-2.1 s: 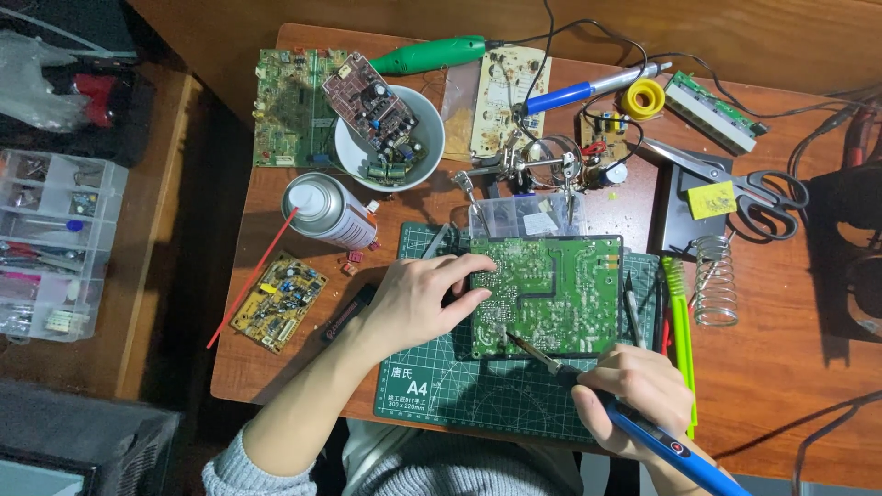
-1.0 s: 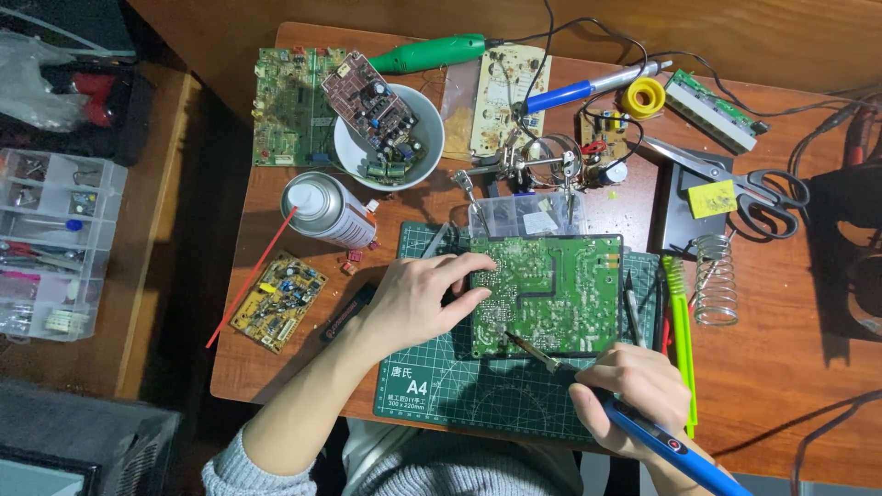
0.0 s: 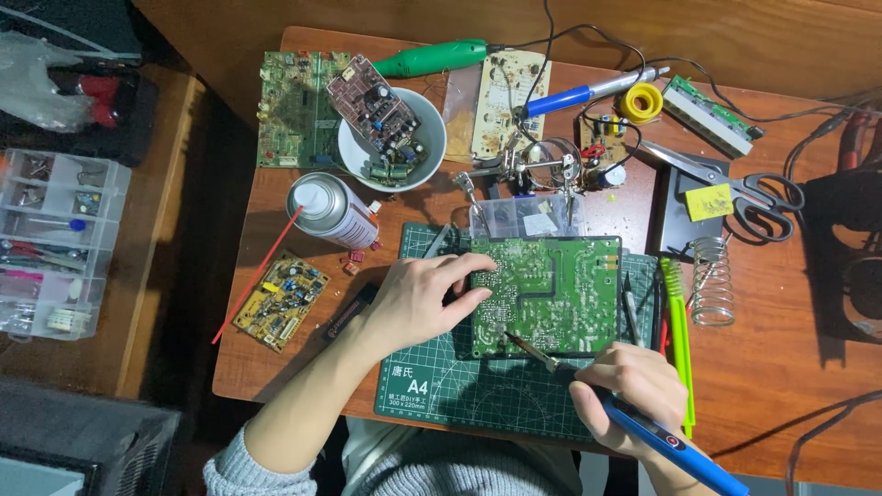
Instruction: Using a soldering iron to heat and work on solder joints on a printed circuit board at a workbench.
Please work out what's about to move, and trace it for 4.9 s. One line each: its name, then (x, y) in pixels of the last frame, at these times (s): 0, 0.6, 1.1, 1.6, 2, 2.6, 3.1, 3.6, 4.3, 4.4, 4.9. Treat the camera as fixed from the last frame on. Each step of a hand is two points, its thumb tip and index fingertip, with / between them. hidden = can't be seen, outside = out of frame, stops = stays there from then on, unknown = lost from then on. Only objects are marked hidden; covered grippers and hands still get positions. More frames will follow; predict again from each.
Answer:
left hand: (487, 294)/(492, 268) (487, 294)/(493, 268) (487, 293)/(492, 267) (487, 293)/(491, 267) (485, 293)/(484, 279) (491, 305)/(494, 268) (487, 305)/(494, 270) (490, 309)/(497, 245) (491, 319)/(495, 257) stops
right hand: (574, 384)/(580, 389) (577, 384)/(582, 390) (585, 382)/(589, 388) (591, 380)/(594, 390) (589, 381)/(588, 391) (582, 394)/(582, 399) stops

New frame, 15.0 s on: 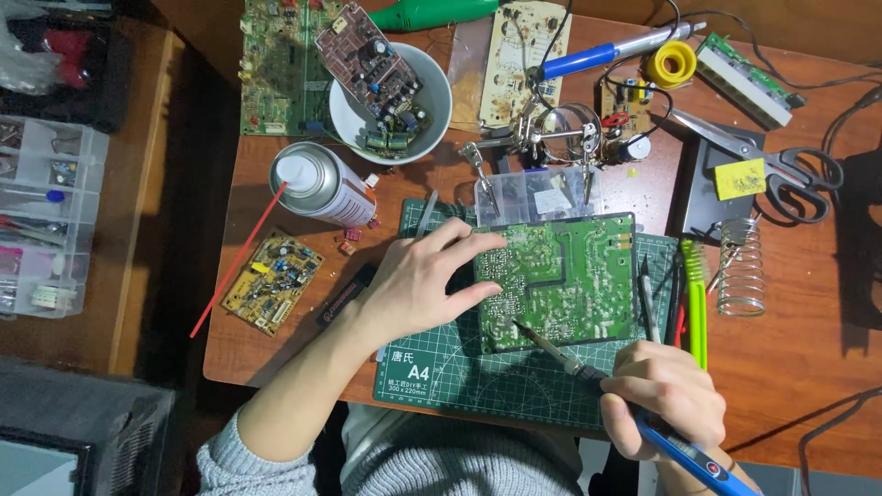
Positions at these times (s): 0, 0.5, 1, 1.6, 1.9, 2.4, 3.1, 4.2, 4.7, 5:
blue-handled soldering iron with red button: (645, 420) (641, 421) (638, 418) (629, 415) (651, 420) (628, 438) (648, 442) (662, 462) (660, 466) (667, 474)
right hand: (607, 389)/(606, 390) (597, 383)/(598, 393) (593, 381)/(593, 388) (580, 391)/(584, 377) (610, 388)/(613, 385) (635, 443)/(632, 446) (623, 416)/(620, 424) (633, 425)/(628, 432) (631, 427)/(625, 438) (647, 440)/(639, 451)

